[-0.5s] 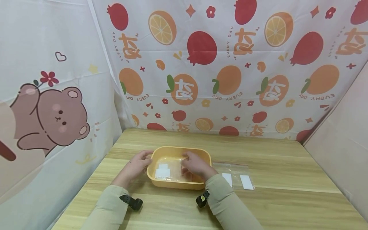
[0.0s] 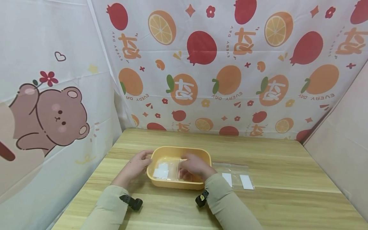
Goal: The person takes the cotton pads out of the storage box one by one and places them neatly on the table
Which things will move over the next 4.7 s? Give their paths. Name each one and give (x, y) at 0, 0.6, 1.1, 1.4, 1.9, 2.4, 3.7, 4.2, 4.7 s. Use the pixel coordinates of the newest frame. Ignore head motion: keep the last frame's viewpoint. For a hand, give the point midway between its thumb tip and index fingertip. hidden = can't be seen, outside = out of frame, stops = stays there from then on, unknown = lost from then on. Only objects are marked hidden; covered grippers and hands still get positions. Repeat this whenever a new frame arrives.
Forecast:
clear zip bag with white cotton pad: (167, 171) (165, 172) (166, 172) (169, 170) (174, 168) (191, 156) (225, 159) (242, 160) (260, 164)
right hand: (169, 163) (167, 176) (168, 176) (169, 171) (169, 161) (185, 143) (218, 143) (235, 146) (254, 149)

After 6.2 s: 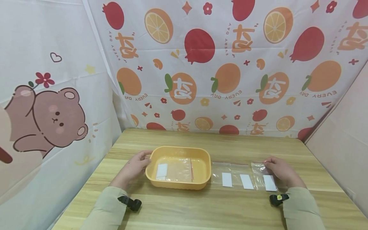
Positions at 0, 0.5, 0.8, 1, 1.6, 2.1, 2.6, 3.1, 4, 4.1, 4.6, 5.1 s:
right hand: (256, 165) (256, 165) (256, 163) (256, 163) (257, 161) (257, 160) (255, 154) (252, 150) (241, 149) (239, 149) (230, 151) (219, 154)

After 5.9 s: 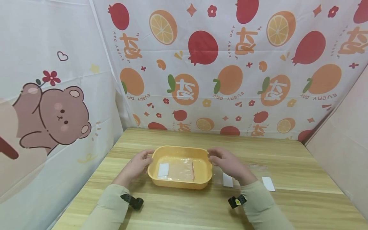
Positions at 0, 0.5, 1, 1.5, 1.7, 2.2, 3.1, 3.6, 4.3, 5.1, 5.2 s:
clear zip bag with white cotton pad: (175, 169) (175, 169) (175, 169) (175, 169) (175, 169) (173, 170) (171, 170) (171, 170) (171, 168) (184, 159) (185, 157)
right hand: (198, 155) (187, 154) (181, 154) (179, 155) (179, 156) (179, 156) (173, 167) (170, 173) (172, 165) (183, 149) (186, 148)

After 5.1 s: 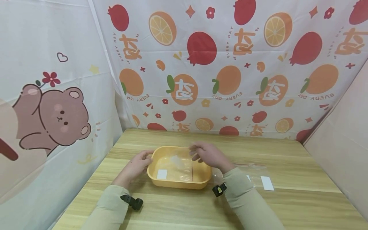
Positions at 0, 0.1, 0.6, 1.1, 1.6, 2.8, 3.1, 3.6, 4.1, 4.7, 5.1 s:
clear zip bag with white cotton pad: (183, 159) (184, 158) (200, 151) (217, 148) (232, 147) (272, 170) (277, 182) (287, 199) (289, 195) (285, 188) (284, 186)
right hand: (183, 149) (185, 148) (202, 143) (219, 138) (235, 137) (267, 155) (271, 165) (279, 179) (277, 176) (269, 171) (265, 167)

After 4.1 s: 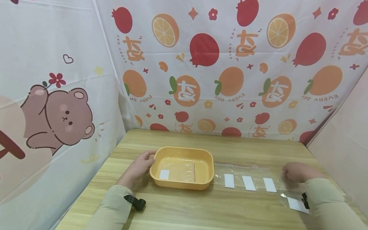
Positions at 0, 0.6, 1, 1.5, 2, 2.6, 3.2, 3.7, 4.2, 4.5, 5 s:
clear zip bag with white cotton pad: (293, 197) (289, 190) (287, 188) stops
right hand: (280, 177) (272, 173) (268, 169) (268, 169) (261, 162) (242, 156) (226, 156) (213, 158) (203, 157) (195, 156) (187, 158)

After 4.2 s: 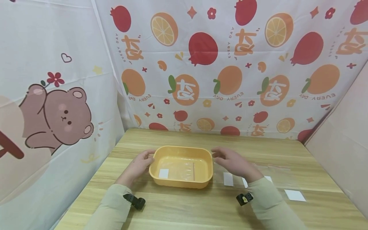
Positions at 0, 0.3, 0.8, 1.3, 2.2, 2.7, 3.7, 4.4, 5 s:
right hand: (202, 156) (194, 155) (186, 157) (182, 160) (176, 161) (177, 159) (175, 170) (175, 175) (174, 166)

